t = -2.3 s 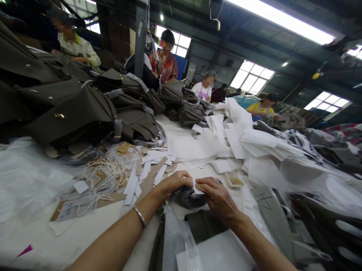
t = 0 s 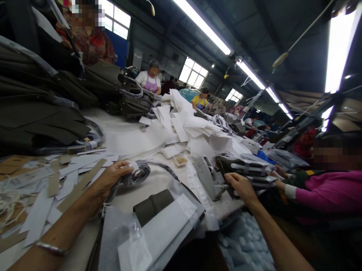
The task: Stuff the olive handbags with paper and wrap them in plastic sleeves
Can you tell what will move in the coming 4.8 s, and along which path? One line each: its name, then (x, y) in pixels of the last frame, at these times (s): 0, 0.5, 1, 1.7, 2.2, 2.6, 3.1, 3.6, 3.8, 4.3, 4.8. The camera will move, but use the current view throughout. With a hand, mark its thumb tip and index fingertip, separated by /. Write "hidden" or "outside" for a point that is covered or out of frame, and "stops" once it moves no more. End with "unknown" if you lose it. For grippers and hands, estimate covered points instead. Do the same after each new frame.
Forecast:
olive handbag wrapped in white paper, with coiled strap: (154, 224) (154, 224) (154, 224) (154, 224) (154, 224) (154, 224) (154, 224) (157, 231) (155, 230) (163, 245) (205, 255)
small white paper strip: (134, 166) (133, 166) (132, 166) (134, 169) (137, 169) (134, 169) hidden hidden hidden (153, 165) (191, 159)
left hand: (135, 169)/(131, 165) (135, 169)/(131, 165) (135, 169)/(130, 166) (135, 173)/(132, 167) (134, 174)/(132, 167) (131, 172)/(130, 169) (136, 176)/(138, 170) (134, 174)/(131, 171) (135, 175)/(131, 169) (150, 176)/(153, 160) (195, 173)/(191, 152)
right hand: (222, 177)/(223, 181) (226, 181)/(227, 184) (227, 199)/(233, 203) (134, 173)/(144, 158) (134, 172)/(144, 162) (139, 173)/(134, 163) (139, 168)/(141, 169) (160, 183)/(163, 186) (186, 267)/outside (195, 264)/(172, 253) (224, 261)/(199, 239)

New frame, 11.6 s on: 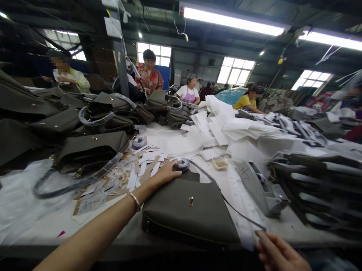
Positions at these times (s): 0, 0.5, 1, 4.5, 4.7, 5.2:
olive handbag with gold clasp: (189, 209) (186, 205) (186, 203) stops
white wrapping paper sheet: hidden hidden hidden (216, 132) (190, 165) (146, 209)
left hand: (181, 172)/(180, 165) (171, 208)/(174, 197) (179, 219)/(183, 198) (182, 223)/(188, 212) stops

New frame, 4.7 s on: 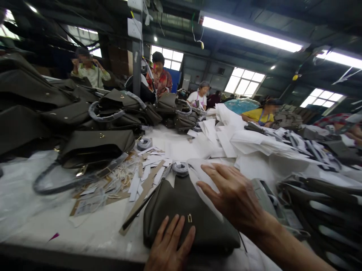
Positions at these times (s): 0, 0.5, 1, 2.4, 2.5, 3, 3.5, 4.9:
white wrapping paper sheet: (205, 181) (153, 226) (179, 207) (191, 209) stops
left hand: (186, 246)/(194, 230) (183, 244)/(193, 229) (181, 248)/(195, 232) (183, 253)/(191, 235) (182, 254)/(189, 238) (176, 256)/(185, 246) (187, 236)/(191, 222) (193, 223)/(195, 224)
right hand: (202, 181)/(202, 169) (170, 197)/(165, 195) (224, 242)/(200, 237) (198, 237)/(181, 221) (196, 237)/(180, 221) (191, 251)/(178, 226) (192, 249)/(183, 235) (195, 220)/(195, 223)

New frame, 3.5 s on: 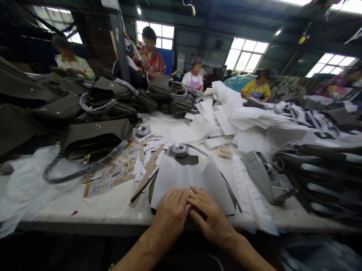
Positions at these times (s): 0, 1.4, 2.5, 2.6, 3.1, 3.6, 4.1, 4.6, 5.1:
white wrapping paper sheet: (189, 183) (189, 182) (189, 192) (189, 193) (190, 195) (190, 196) (191, 194) (192, 194) (191, 200)
left hand: (188, 201)/(191, 191) (193, 191)/(195, 193) (186, 179)/(184, 173) (185, 178)/(183, 173) (184, 172)/(182, 173) (183, 172)/(181, 174) (183, 172)/(181, 171) (182, 172)/(181, 169) (172, 171)/(181, 170)
right hand: (193, 210)/(184, 201) (195, 190)/(195, 191) (191, 178)/(188, 175) (190, 177)/(187, 174) (187, 169)/(191, 175) (186, 173)/(192, 177) (193, 166)/(199, 155) (198, 161)/(197, 156) (192, 167)/(198, 178)

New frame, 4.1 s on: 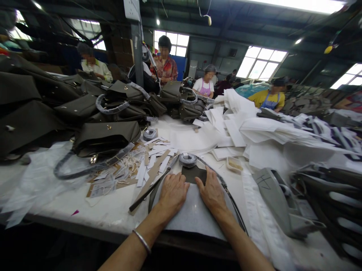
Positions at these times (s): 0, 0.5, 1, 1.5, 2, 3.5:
white wrapping paper sheet: (193, 209) (195, 209) (193, 217) (193, 217) (191, 214) (193, 213)
left hand: (187, 183)/(184, 182) (185, 183)/(184, 180) (175, 182)/(185, 182) (189, 204)/(197, 214) (195, 238)/(201, 212) (200, 249)/(201, 217)
right hand: (198, 177)/(205, 166) (204, 174)/(203, 167) (197, 180)/(203, 193) (195, 182)/(201, 194) (195, 182)/(202, 194) (195, 198)/(194, 202)

